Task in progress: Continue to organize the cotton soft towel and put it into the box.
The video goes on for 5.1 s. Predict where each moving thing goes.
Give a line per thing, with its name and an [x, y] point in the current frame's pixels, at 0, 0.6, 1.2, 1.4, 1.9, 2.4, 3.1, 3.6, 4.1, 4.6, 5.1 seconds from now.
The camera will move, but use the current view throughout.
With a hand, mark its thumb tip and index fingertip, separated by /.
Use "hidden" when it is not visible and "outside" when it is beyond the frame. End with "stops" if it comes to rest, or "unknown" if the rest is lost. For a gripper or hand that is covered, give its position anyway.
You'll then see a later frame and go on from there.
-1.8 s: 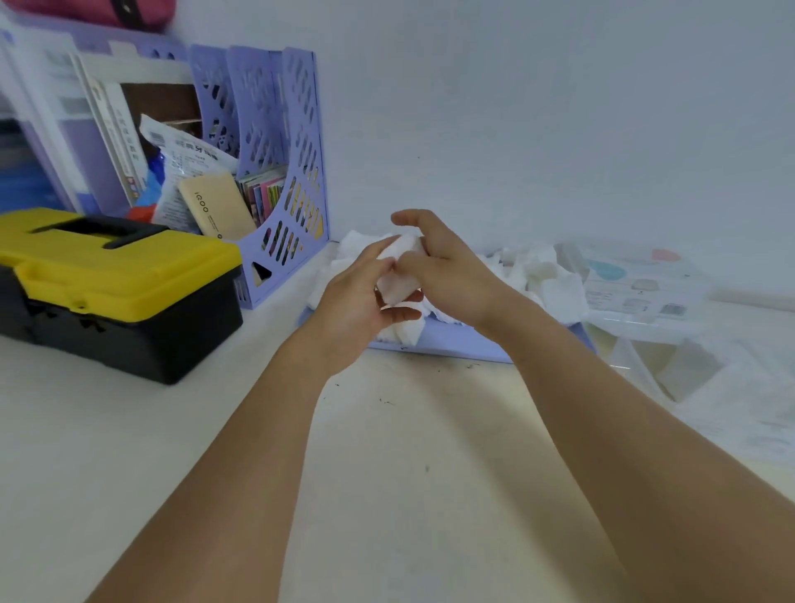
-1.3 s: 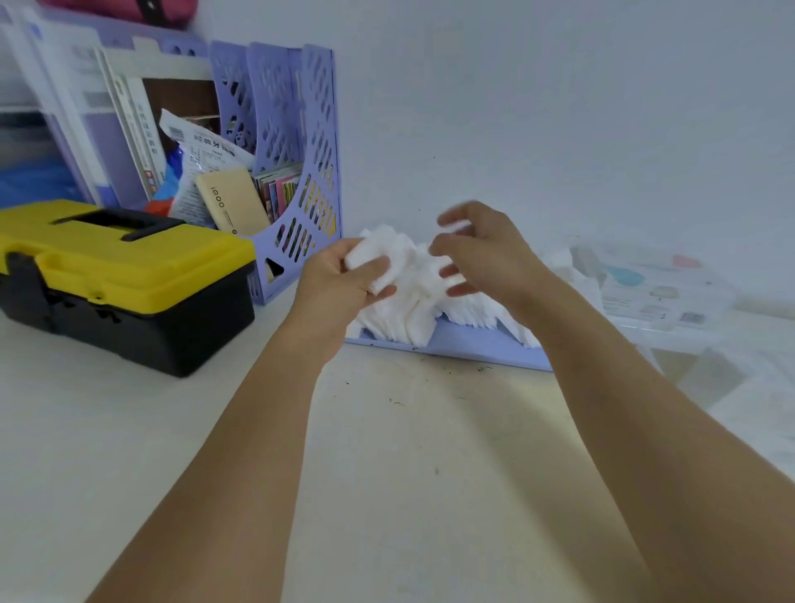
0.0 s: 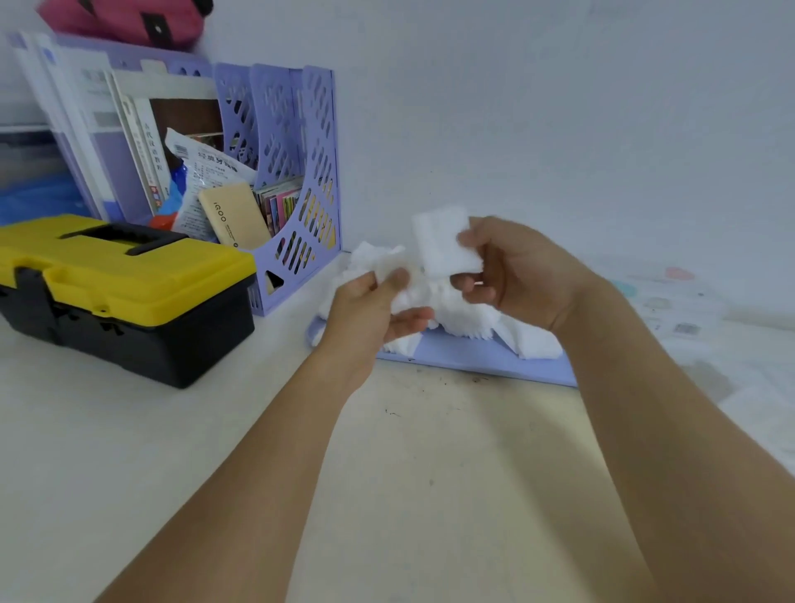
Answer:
stack of white cotton pads: [395, 276] [417, 282] [418, 282] [423, 290] [388, 265] [336, 258] [341, 262] [346, 263] [343, 262] [559, 308] [581, 328]
left hand: [405, 273]/[414, 276] [408, 285]/[437, 279] [416, 273]/[430, 277] [422, 274]/[441, 286] [386, 251]/[384, 241] [334, 246]/[331, 245] [342, 248]/[338, 250] [348, 251]/[345, 256] [344, 253]/[340, 255] [550, 301]/[545, 297] [553, 294]/[564, 296]
right hand: [452, 244]/[443, 246] [428, 271]/[435, 283] [426, 224]/[418, 241] [410, 216]/[410, 244] [382, 314]/[386, 226] [372, 293]/[425, 324] [375, 331]/[379, 307] [397, 345]/[356, 319] [415, 318]/[409, 290] [601, 296]/[560, 284] [602, 330]/[582, 304]

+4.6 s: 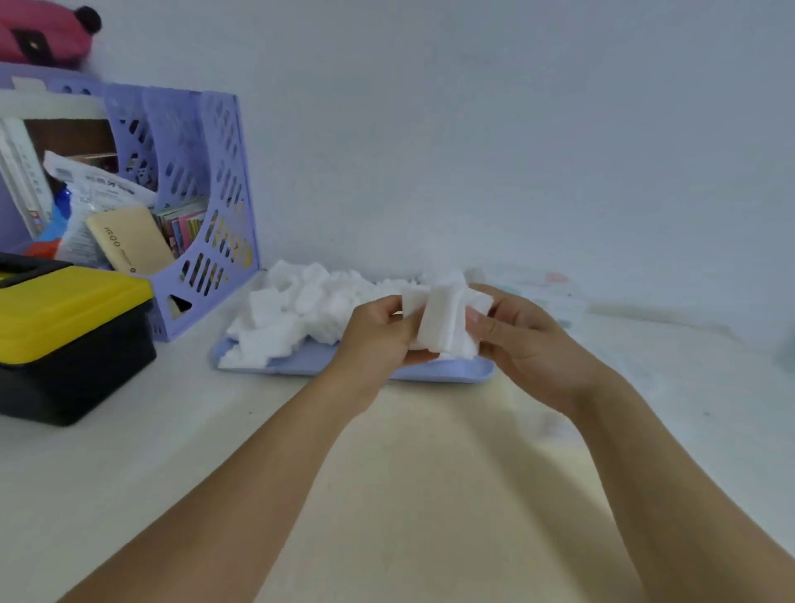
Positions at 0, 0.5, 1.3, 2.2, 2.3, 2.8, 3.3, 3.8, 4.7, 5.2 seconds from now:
stack of white cotton pads: [442, 316] [462, 333] [468, 329] [455, 315] [455, 316] [461, 317] [461, 317] [470, 329] [470, 339] [471, 340]
left hand: [437, 310]/[436, 307] [439, 304]/[449, 305] [451, 307]/[465, 303] [443, 301]/[449, 283] [440, 303]/[448, 286] [448, 310]/[457, 295] [425, 306]/[445, 295] [441, 307]/[462, 303] [452, 318]/[476, 310] [455, 320]/[473, 306]
right hand: [466, 305]/[441, 296] [475, 333]/[461, 311] [469, 337]/[483, 308] [472, 319]/[472, 311] [474, 321]/[474, 312] [473, 322]/[473, 311] [476, 322]/[469, 314] [484, 339]/[472, 300] [484, 350]/[470, 319] [492, 352]/[461, 299]

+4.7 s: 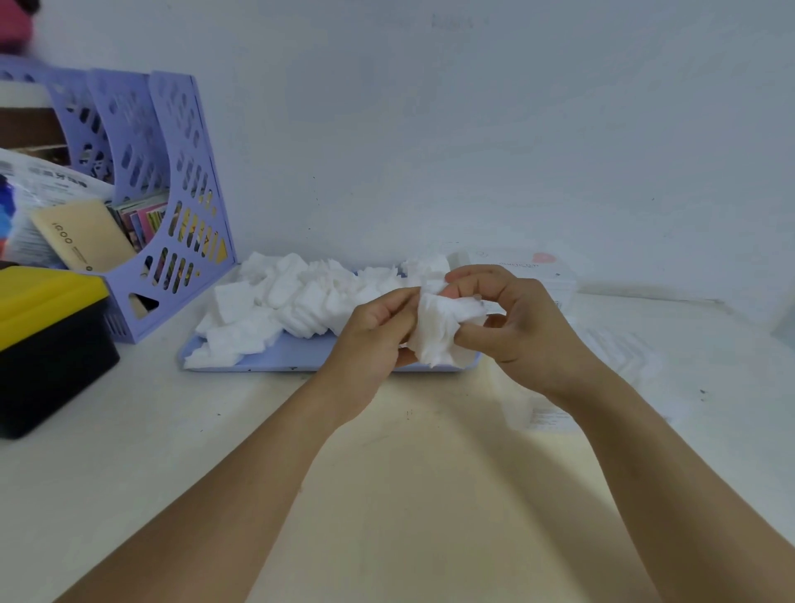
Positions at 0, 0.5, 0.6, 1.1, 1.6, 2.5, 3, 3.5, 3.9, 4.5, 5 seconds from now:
stack of white cotton pads: [442, 326] [443, 326] [444, 328] [444, 332] [442, 339] [433, 320] [439, 324] [441, 325] [442, 322] [422, 314] [459, 321]
left hand: [423, 304]/[448, 294] [426, 306]/[445, 290] [427, 306]/[445, 293] [425, 310]/[445, 303] [420, 308]/[445, 312] [403, 301]/[432, 292] [413, 289]/[444, 296] [401, 291]/[435, 295] [406, 298]/[436, 298] [439, 307]/[437, 287] [475, 345]/[468, 293]
right hand: [458, 336]/[441, 303] [465, 338]/[429, 283] [465, 340]/[426, 293] [463, 342]/[441, 297] [460, 348]/[434, 311] [439, 326]/[452, 295] [449, 335]/[452, 322] [454, 342]/[448, 318] [455, 328]/[445, 305] [467, 303]/[455, 268] [435, 337]/[440, 280]

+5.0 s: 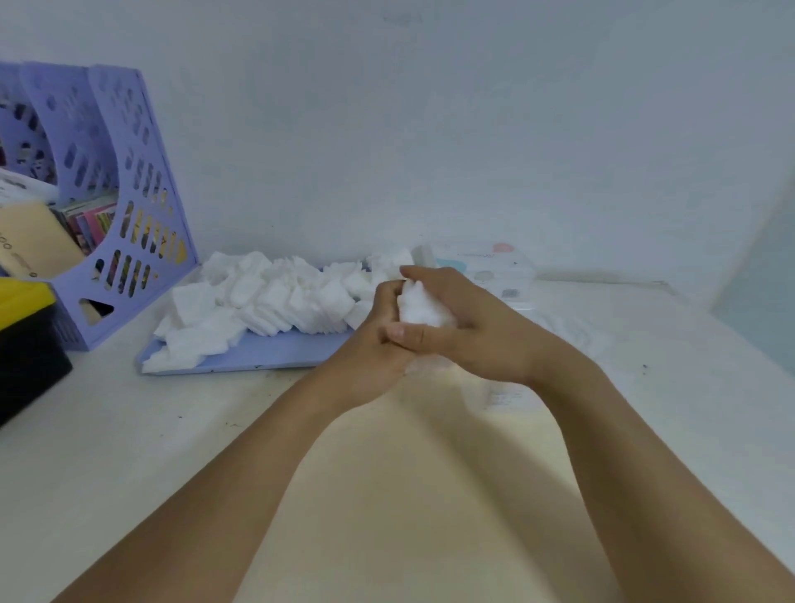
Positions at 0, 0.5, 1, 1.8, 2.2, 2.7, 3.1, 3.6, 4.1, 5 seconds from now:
stack of white cotton pads: [421, 311] [488, 312] [480, 349] [486, 357] [479, 339] stops
stack of white cotton pads: [191, 346] [191, 346] [191, 346] [191, 346] [191, 346] [191, 346] [192, 344] [197, 345] [188, 352] [102, 300]
left hand: [434, 332]/[426, 283] [481, 291]/[481, 281] [480, 350]/[472, 343] [467, 345]/[465, 357] [471, 328]/[462, 336] [141, 317]/[149, 323] [138, 328]/[151, 323] [146, 315]/[162, 320] [153, 317]/[182, 337] [107, 300]/[108, 295]
right hand: [391, 327]/[398, 271] [491, 294]/[492, 311] [480, 338]/[521, 310] [491, 340]/[481, 356] [481, 301]/[470, 315] [227, 357]/[240, 319] [169, 366]/[213, 321] [169, 365]/[209, 334] [191, 356]/[209, 362] [194, 313]/[194, 270]

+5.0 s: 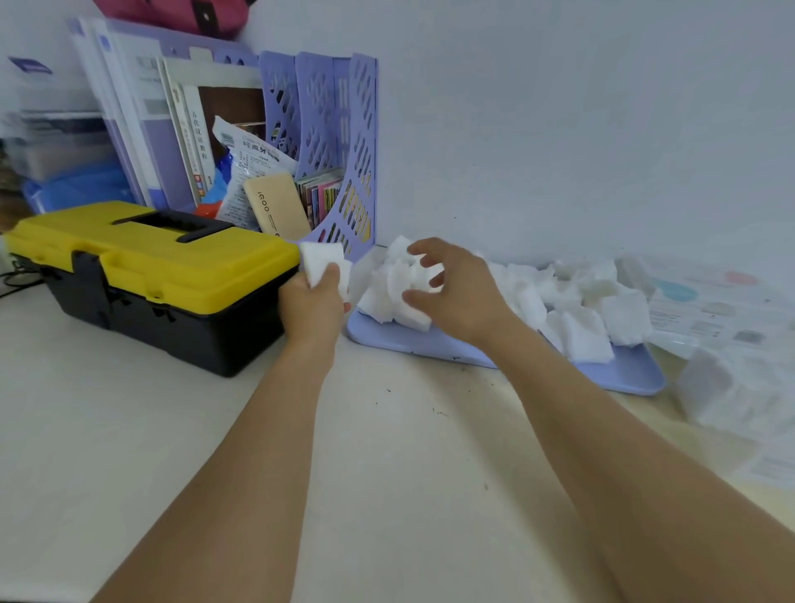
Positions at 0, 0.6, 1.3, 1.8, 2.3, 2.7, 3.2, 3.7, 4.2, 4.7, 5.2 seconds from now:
stack of white cotton pads: [325, 266] [345, 266] [384, 294] [374, 272] [387, 285] [364, 269] [384, 272] [357, 264] [370, 260] [335, 274] [379, 272]
left hand: [331, 268]/[328, 263] [342, 264]/[346, 265] [375, 281]/[389, 275] [358, 275]/[366, 260] [368, 266]/[389, 266] [356, 281]/[364, 256] [381, 276]/[383, 259] [354, 264]/[353, 252] [349, 245]/[368, 248] [332, 291]/[329, 263] [379, 279]/[370, 261]
right hand: [407, 293]/[410, 252] [436, 256]/[431, 232] [400, 279]/[396, 257] [409, 224]/[415, 208] [375, 278]/[371, 255] [387, 252]/[385, 263] [409, 270]/[407, 272] [441, 237]/[424, 227] [382, 270]/[387, 265] [379, 297]/[401, 281] [432, 242]/[425, 233]

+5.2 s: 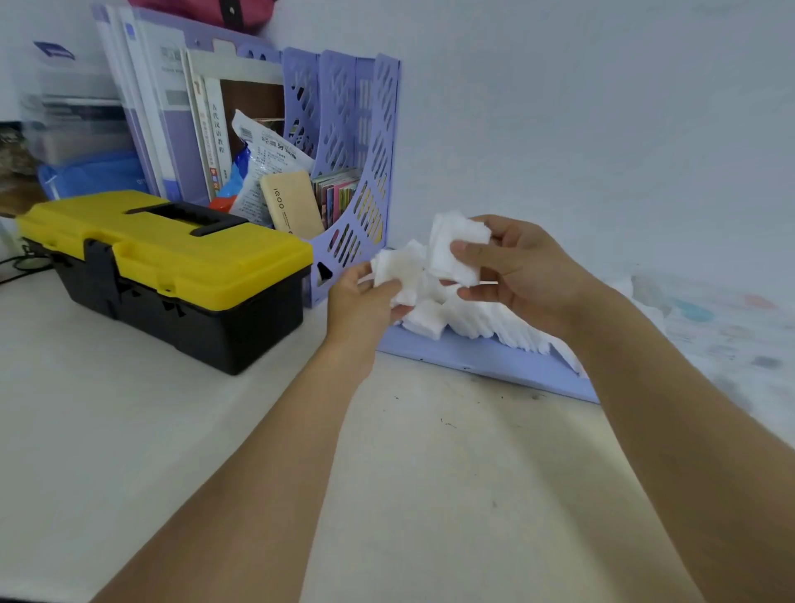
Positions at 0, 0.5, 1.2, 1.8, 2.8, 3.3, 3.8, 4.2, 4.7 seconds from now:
stack of white cotton pads: [395, 275] [604, 300] [666, 348] [687, 352] outside outside outside outside hidden
small wad of white cotton pads: [646, 334] [646, 334] [646, 334] [646, 334] [646, 334] [646, 334] [646, 334] [638, 329] [700, 279]
left hand: [395, 283]/[386, 263] [581, 309]/[603, 292] [649, 317]/[697, 328] [693, 350]/[723, 327] outside outside [557, 353]/[558, 354] [601, 359]/[604, 337] [613, 335]/[603, 338]
right hand: [454, 248]/[447, 238] [613, 291]/[597, 291] [719, 307]/[709, 284] [698, 323]/[686, 290] outside outside [586, 340]/[620, 336] [649, 331]/[665, 320] [673, 271]/[688, 276]

